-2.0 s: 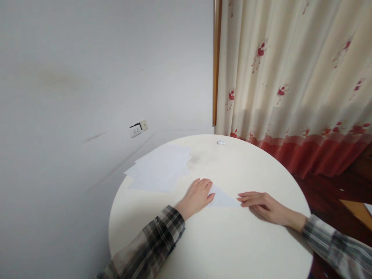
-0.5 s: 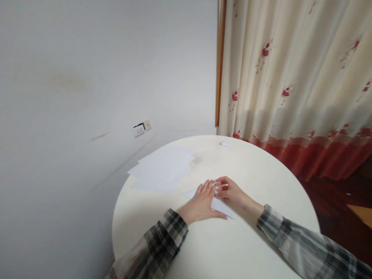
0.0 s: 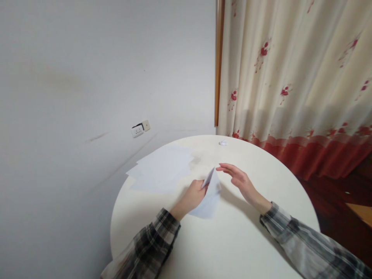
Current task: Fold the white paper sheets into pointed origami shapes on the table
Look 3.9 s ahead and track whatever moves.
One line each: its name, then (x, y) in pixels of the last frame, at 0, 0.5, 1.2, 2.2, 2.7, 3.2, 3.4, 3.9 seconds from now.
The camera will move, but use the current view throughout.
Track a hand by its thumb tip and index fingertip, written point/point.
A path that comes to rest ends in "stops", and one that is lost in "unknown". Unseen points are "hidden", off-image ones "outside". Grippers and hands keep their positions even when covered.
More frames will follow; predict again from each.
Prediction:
folded white origami paper: (210, 194) (221, 213) (206, 179) (214, 177) (214, 177) (216, 179) (211, 181) (210, 190)
left hand: (212, 184)/(216, 190) (221, 191)/(227, 199) (202, 170)/(206, 171) (213, 174)/(216, 170) (214, 176)/(217, 172) (215, 179)/(218, 175) (212, 179)/(214, 176) (209, 180)/(207, 176)
right hand: (231, 178)/(221, 166) (223, 176)/(221, 180) (213, 196)/(211, 196) (223, 174)/(223, 178) (232, 174)/(231, 175) (234, 170)/(233, 174) (228, 172)/(227, 177) (222, 180)/(226, 186)

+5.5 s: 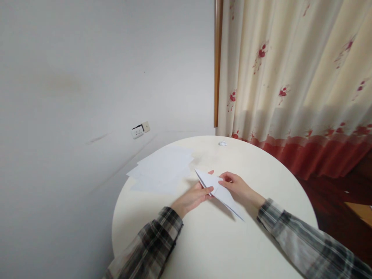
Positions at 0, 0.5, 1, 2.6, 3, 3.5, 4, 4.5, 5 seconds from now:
folded white origami paper: (219, 191) (215, 186) (216, 185) (208, 182) (212, 181) (217, 188) (215, 187) (215, 188) (220, 187)
left hand: (214, 188)/(212, 171) (210, 184)/(207, 170) (212, 184)/(208, 171) (215, 183)/(213, 171) (213, 181)/(207, 167) (207, 182)/(210, 170) (206, 178)/(208, 173) (206, 187)/(213, 173) (210, 190)/(215, 177)
right hand: (220, 183)/(220, 182) (220, 182)/(215, 175) (216, 195)/(213, 174) (214, 198)/(211, 175) (220, 186)/(214, 169) (226, 180)/(219, 170) (224, 185)/(217, 176) (227, 185)/(220, 174) (225, 181)/(225, 179)

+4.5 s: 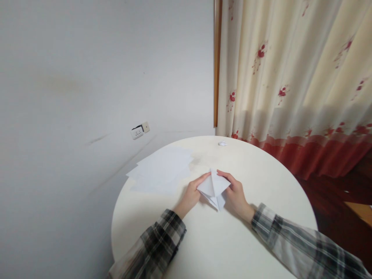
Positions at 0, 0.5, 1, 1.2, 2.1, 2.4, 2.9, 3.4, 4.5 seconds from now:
folded white origami paper: (214, 189) (218, 188) (212, 198) (213, 197) (205, 197) (208, 208) (212, 197) (211, 200) (208, 200)
left hand: (205, 188)/(212, 174) (209, 191)/(214, 178) (206, 177)/(205, 168) (206, 177)/(208, 179) (201, 179)/(199, 184) (208, 185)/(206, 189) (204, 182)/(203, 188) (207, 188)/(213, 187) (216, 203)/(215, 191)
right hand: (225, 186)/(218, 175) (223, 182)/(223, 180) (218, 190)/(215, 190) (219, 191)/(215, 192) (222, 183)/(218, 185) (212, 188)/(216, 195) (217, 182)/(218, 189) (215, 189)/(211, 189) (218, 193)/(211, 189)

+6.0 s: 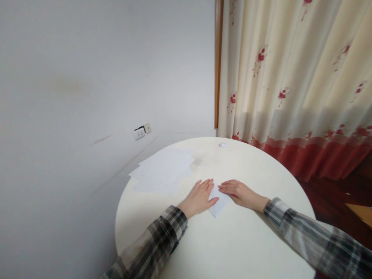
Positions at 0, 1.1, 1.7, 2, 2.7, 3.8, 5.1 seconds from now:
folded white origami paper: (216, 199) (216, 199) (213, 195) (216, 196) (214, 187) (216, 183) (212, 185)
left hand: (217, 198)/(216, 185) (203, 221)/(212, 210) (206, 213)/(210, 189) (212, 204)/(216, 191) (213, 197)/(220, 193) (218, 192)/(220, 183) (215, 196)/(216, 186)
right hand: (228, 194)/(217, 192) (231, 197)/(220, 192) (227, 210)/(219, 187) (222, 209)/(214, 188) (223, 184)/(215, 179) (224, 174)/(220, 170) (220, 188)/(218, 189)

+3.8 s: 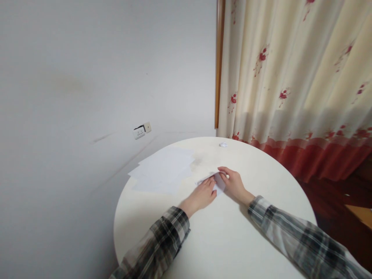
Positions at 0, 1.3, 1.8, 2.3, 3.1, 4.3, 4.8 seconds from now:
left hand: (215, 191)/(217, 183) (212, 195)/(213, 186) (212, 195)/(217, 190) (214, 200)/(216, 184) (212, 199)/(215, 182) (216, 198)/(215, 183) (216, 198)/(216, 183)
right hand: (221, 174)/(217, 170) (216, 188)/(215, 188) (216, 185)/(215, 186) (218, 190)/(217, 190) (214, 187)/(213, 186) stops

